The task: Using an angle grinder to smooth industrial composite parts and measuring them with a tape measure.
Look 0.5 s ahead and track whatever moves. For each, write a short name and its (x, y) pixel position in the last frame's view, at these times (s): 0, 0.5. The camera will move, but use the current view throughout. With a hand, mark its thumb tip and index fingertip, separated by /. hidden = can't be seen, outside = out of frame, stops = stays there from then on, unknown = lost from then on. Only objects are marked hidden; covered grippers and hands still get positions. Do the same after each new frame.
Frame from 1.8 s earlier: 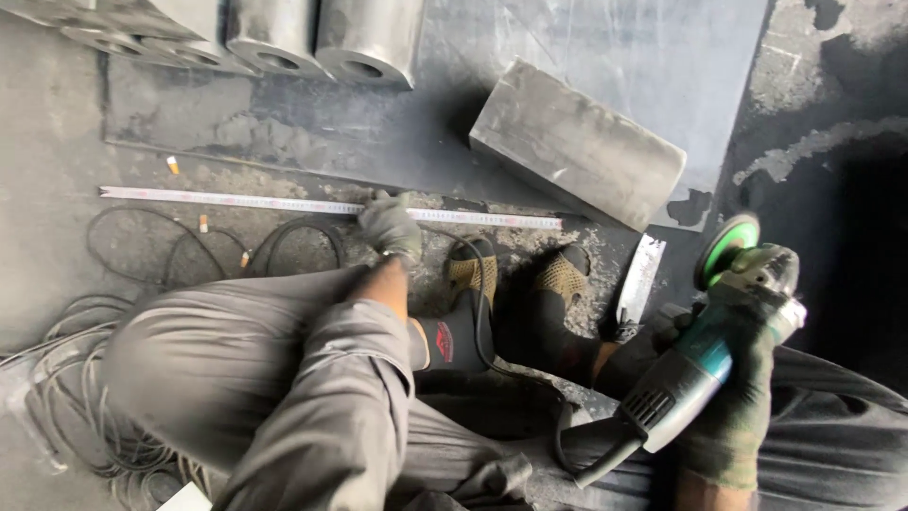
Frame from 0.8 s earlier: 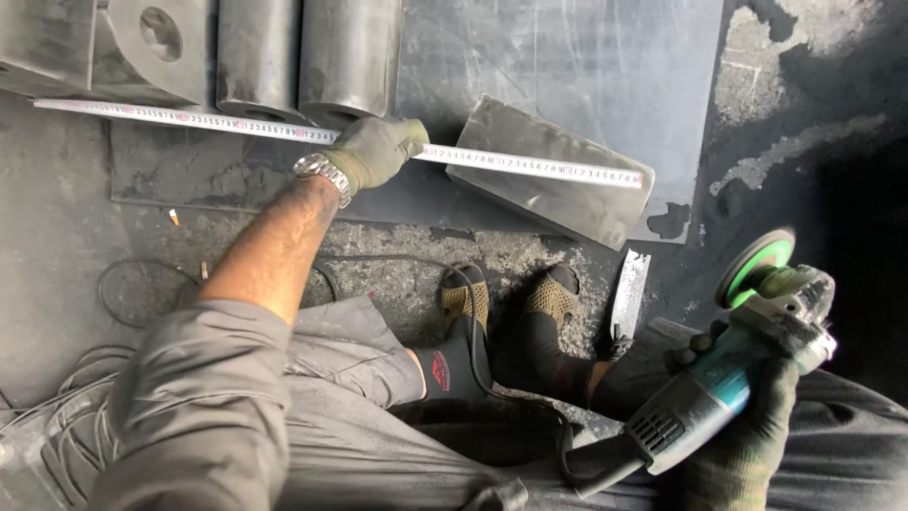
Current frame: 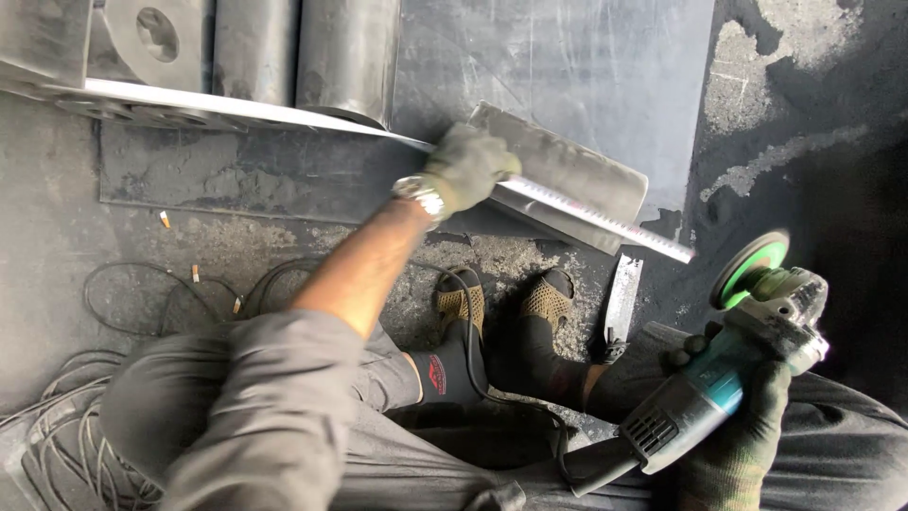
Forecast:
white measuring tape strip: (390, 136) (469, 151)
left hand: (508, 155)/(511, 175) (446, 171)/(433, 169)

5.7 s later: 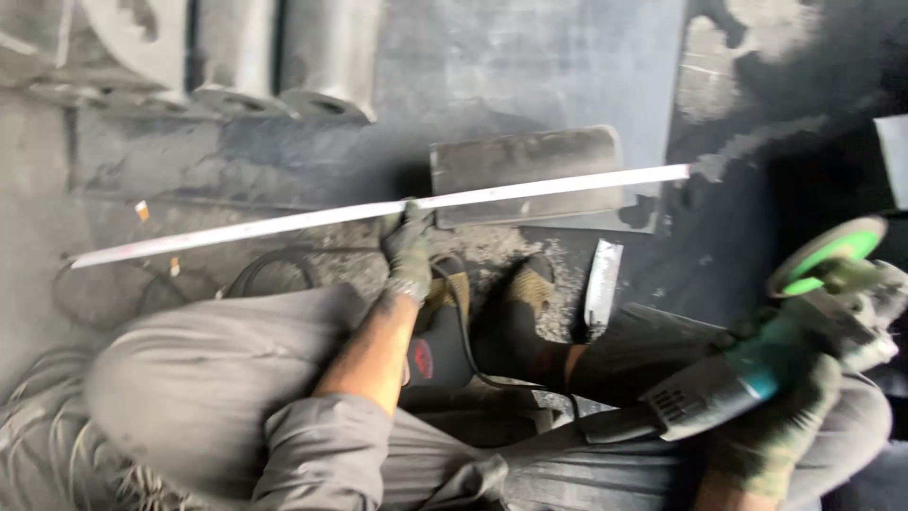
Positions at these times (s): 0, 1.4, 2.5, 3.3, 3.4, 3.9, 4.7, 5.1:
teal angle grinder with green disc: (773, 348) (772, 358) (772, 347) (777, 338) (770, 337) (757, 328) (462, 273) (459, 268)
white measuring tape strip: (383, 209) (405, 206) (385, 206) (387, 201) (356, 197) (225, 240) stops
left hand: (415, 202)/(413, 201) (415, 202)/(414, 201) (410, 200)/(408, 199) (389, 198)/(394, 199) (320, 222)/(333, 208) (401, 173)/(378, 166) (457, 318)/(460, 306) (458, 319)/(465, 310)
right hand: (839, 375)/(784, 331) (826, 368)/(773, 331) (839, 369)/(776, 329) (829, 356)/(765, 305) (829, 355)/(766, 305) (809, 340)/(752, 294) (451, 297)/(469, 275) (446, 290)/(461, 269)

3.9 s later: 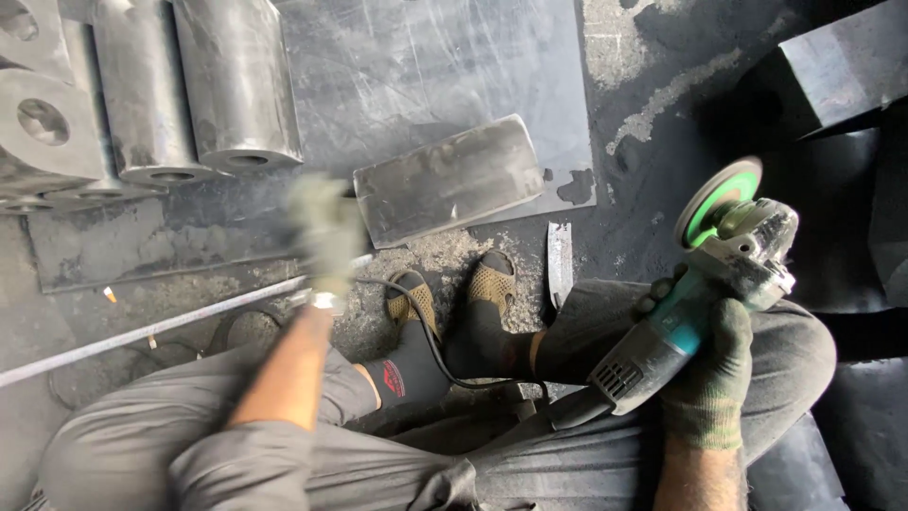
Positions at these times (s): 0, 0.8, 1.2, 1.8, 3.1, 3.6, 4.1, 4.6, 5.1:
teal angle grinder with green disc: (688, 304) (418, 296) (414, 291) (520, 249) (493, 265) (561, 240) (666, 254) (664, 288) (642, 280)
gray rounded composite block with bore: (448, 180) (448, 180) (448, 180) (448, 180) (448, 180) (448, 180) (448, 180) (452, 169) (394, 165)
left hand: (339, 210)/(312, 208) (423, 341)/(427, 327) (424, 342)/(432, 330) (500, 301)/(506, 302) (503, 320)/(508, 312) (554, 289)/(545, 282) (551, 206)/(568, 176) (536, 185)/(533, 161) (378, 223)/(383, 176)
right hand: (732, 309)/(682, 269) (407, 325)/(423, 297) (401, 318)/(415, 293) (499, 270)/(506, 264) (485, 287)/(502, 269) (539, 262)/(546, 253) (669, 240)/(654, 239) (678, 286)/(652, 278) (651, 283)/(638, 275)

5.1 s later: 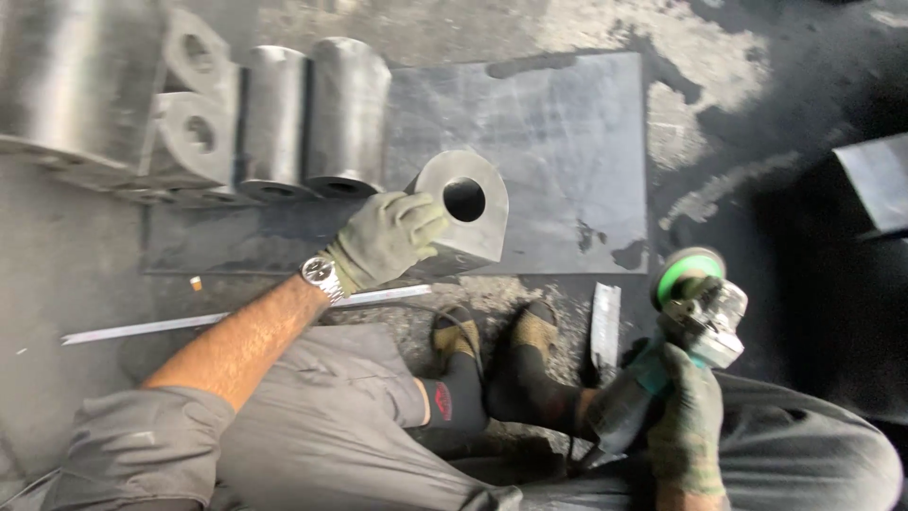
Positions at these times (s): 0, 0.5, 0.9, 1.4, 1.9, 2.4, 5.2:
teal angle grinder with green disc: (667, 348) (648, 340) (632, 324) (631, 327) (626, 324) (625, 321) hidden
gray rounded composite block with bore: (457, 210) (391, 220) (390, 217) (371, 220) (356, 224) (358, 218) (227, 11)
left hand: (433, 256)/(446, 218) (340, 232)/(358, 202) (373, 254)/(342, 198) (407, 256)/(350, 209) (434, 265)/(370, 223) (408, 240)/(365, 215) (331, 85)/(215, 25)
right hand: (676, 352)/(663, 343) (656, 342)/(637, 334) (637, 327)/(620, 321) (629, 328)/(617, 325) (629, 323)/(610, 320) (629, 317)/(611, 313) unknown

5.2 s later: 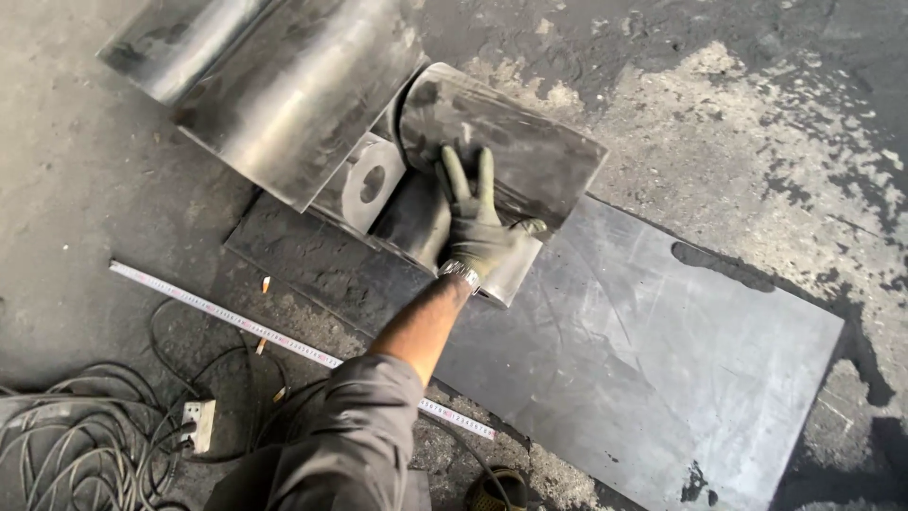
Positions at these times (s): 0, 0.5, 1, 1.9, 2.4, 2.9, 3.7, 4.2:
teal angle grinder with green disc: hidden hidden outside hidden hidden hidden (581, 465) (526, 451)
gray rounded composite block with bore: (499, 146) (477, 135) (445, 184) stops
left hand: (539, 231)/(483, 151) (562, 196)/(537, 129) outside unknown

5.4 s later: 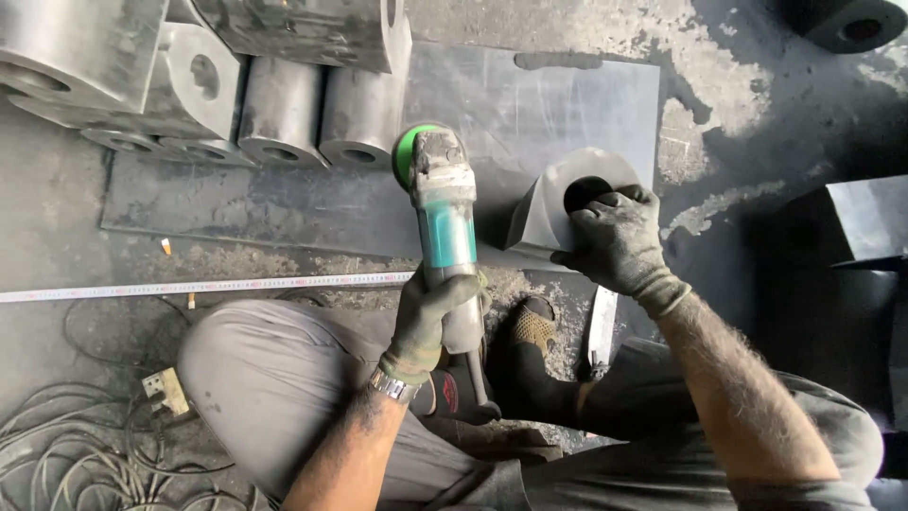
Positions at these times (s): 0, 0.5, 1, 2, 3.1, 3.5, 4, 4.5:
teal angle grinder with green disc: (445, 230) (437, 239) (459, 250) (537, 340) (569, 344) (636, 338) (651, 331) (599, 337)
gray rounded composite block with bore: (575, 209) (551, 208) (551, 202) (535, 202) stops
left hand: (471, 283)/(471, 269) (463, 292)/(468, 282) (482, 305)/(487, 292) (523, 404)/(539, 399) (553, 397)/(568, 382) (624, 418)/(620, 389) (628, 390)/(618, 372) (585, 381)/(589, 350)
right hand: (554, 261)/(582, 223) (539, 276)/(554, 224) (547, 263)/(558, 216) (544, 356)/(531, 348) (591, 369)/(578, 358) (665, 376)/(635, 343) (674, 352)/(654, 324) (613, 357)/(585, 346)

